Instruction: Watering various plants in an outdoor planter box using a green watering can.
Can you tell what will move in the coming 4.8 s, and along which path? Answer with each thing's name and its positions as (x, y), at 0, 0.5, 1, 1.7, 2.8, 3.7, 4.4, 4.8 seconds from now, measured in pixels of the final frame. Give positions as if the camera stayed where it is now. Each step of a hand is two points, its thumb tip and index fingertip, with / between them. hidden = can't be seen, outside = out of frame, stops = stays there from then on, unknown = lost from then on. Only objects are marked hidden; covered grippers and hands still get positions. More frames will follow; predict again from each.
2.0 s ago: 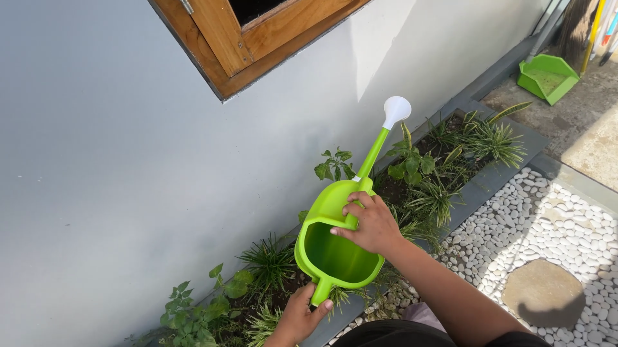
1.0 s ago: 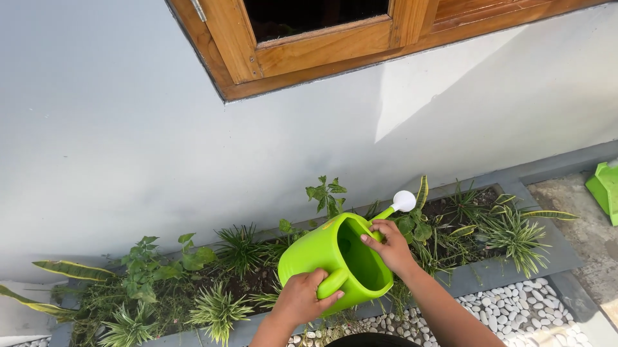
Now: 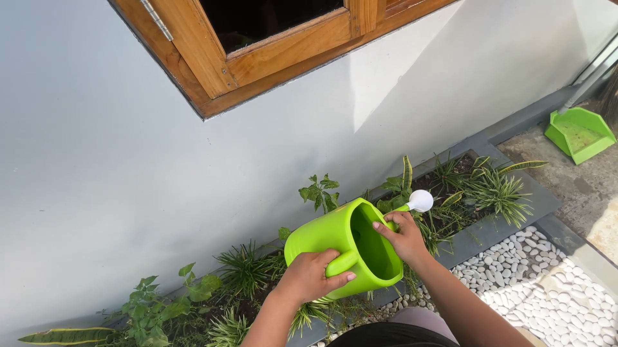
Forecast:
green watering can: (346, 246) (370, 242) (414, 201) (432, 207) (440, 208) (452, 185) (481, 166) (475, 176)
left hand: (351, 277)/(338, 259) (391, 252)/(372, 237) (403, 252)/(392, 246) (454, 219)/(434, 212) (451, 227)/(432, 225) (449, 215)/(437, 211) (506, 160)/(488, 158) (516, 165)/(496, 161)
right hand: (376, 223)/(382, 223) (400, 212)/(404, 225) (410, 192)/(421, 184) (448, 178)/(450, 182) (438, 179)/(442, 181) (459, 162)/(465, 166) (499, 147)/(502, 154) (493, 158)/(492, 170)

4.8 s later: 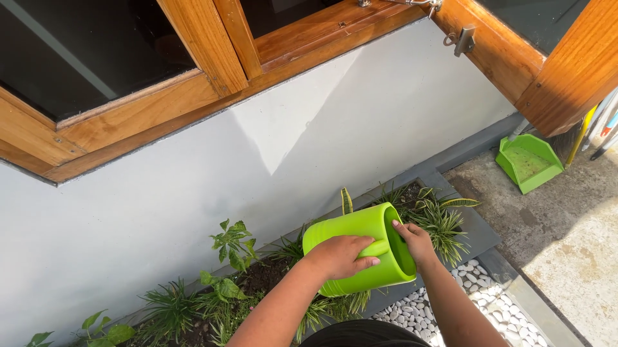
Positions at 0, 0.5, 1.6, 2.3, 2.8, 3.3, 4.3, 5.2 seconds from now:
green watering can: (359, 249) (358, 242) (335, 250) (325, 263) (321, 261) (329, 273) (268, 319) outside
left hand: (376, 256)/(370, 241) (335, 290)/(336, 281) (339, 286)/(336, 272) (309, 310)/(302, 301) (319, 278)/(319, 268) (315, 292)/(314, 279) (252, 346)/(242, 325) outside
right hand: (389, 222)/(392, 232) (361, 222)/(377, 224) (364, 222)/(369, 223) (331, 242)/(342, 233) (367, 246)/(355, 229) (374, 240)/(364, 232) (311, 263)/(305, 267) (261, 312)/(246, 309)

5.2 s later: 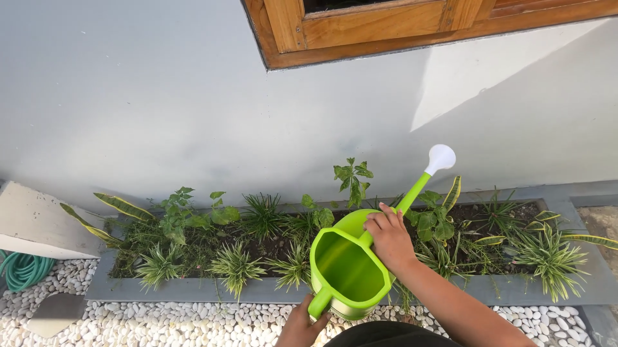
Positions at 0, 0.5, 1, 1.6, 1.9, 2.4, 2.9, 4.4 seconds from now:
green watering can: (354, 260) (338, 257) (339, 265) (315, 286) (303, 298) (300, 297) (315, 284) (314, 276)
left hand: (331, 314)/(322, 306) (317, 288)/(310, 265) (322, 294)/(315, 266) (278, 333)/(274, 322) (273, 329)/(269, 308) (285, 317)/(283, 287) (285, 322)/(278, 306) (292, 325)/(279, 318)
right hand: (377, 235)/(368, 226) (370, 227)/(365, 214) (377, 231)/(372, 222) (346, 259)/(337, 251) (343, 253)/(336, 256) (346, 263)/(341, 257) (354, 253)/(348, 247) (338, 238)/(332, 235)

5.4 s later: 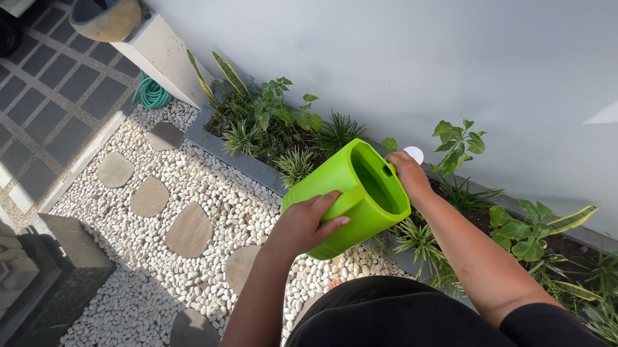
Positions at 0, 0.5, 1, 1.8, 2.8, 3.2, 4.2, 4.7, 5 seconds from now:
green watering can: (347, 199) (352, 208) (329, 237) (309, 232) (247, 216) (247, 203) (248, 132) stops
left hand: (344, 220)/(338, 193) (315, 254)/(306, 247) (309, 255)/(302, 232) (290, 246)/(291, 222) (216, 239)/(218, 219) (224, 207)/(228, 188) (211, 148)/(216, 146) (220, 128)/(229, 118) (217, 133)/(226, 123)
right hand: (388, 172)/(384, 163) (377, 181)/(361, 170) (365, 204)/(353, 198) (350, 198)/(344, 202) (290, 196)/(287, 188) (291, 187)/(288, 183) (280, 116)/(280, 108) (291, 120)/(290, 122) (289, 128)/(291, 125)

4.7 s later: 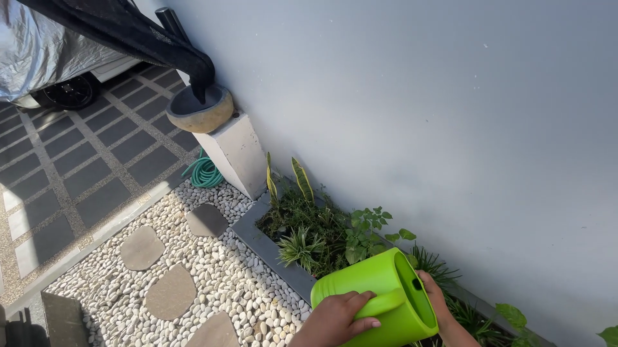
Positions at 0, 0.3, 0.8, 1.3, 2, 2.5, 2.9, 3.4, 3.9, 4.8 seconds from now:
green watering can: (376, 300) (369, 296) (335, 291) (298, 293) (282, 282) (272, 287) (268, 283) (278, 280) (283, 272) (270, 247)
left hand: (379, 323)/(374, 294) (359, 316)/(358, 290) (297, 324)/(294, 308) (258, 330)/(260, 310) (247, 295)/(263, 275) (233, 315)/(235, 295) (239, 294)/(251, 267) (241, 293)/(256, 268) (241, 303)/(244, 288) (240, 262)/(249, 246)
right hand: (412, 278)/(407, 278) (408, 287)/(405, 280) (375, 283)/(366, 269) (339, 279)/(332, 268) (331, 277)/(335, 264) (302, 282)/(295, 268) (314, 275)/(316, 270) (317, 282)/(324, 270) (317, 267)/(308, 254) (310, 248)/(313, 239)

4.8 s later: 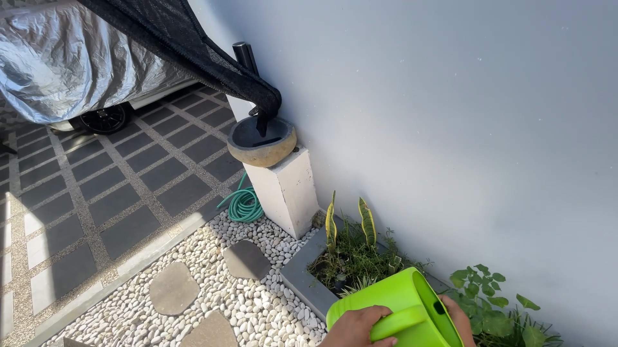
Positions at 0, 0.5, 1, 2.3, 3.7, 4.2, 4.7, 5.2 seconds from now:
green watering can: (396, 311) (389, 295) (372, 294) (350, 320) (334, 269) (332, 243) (330, 249) (294, 223)
right hand: (432, 313)/(429, 299) (415, 284)/(401, 274) (405, 280)/(400, 277) (383, 291)/(376, 301) (372, 266)/(361, 254) (363, 256)/(368, 250) (351, 234)/(344, 224) (331, 214)/(327, 200)

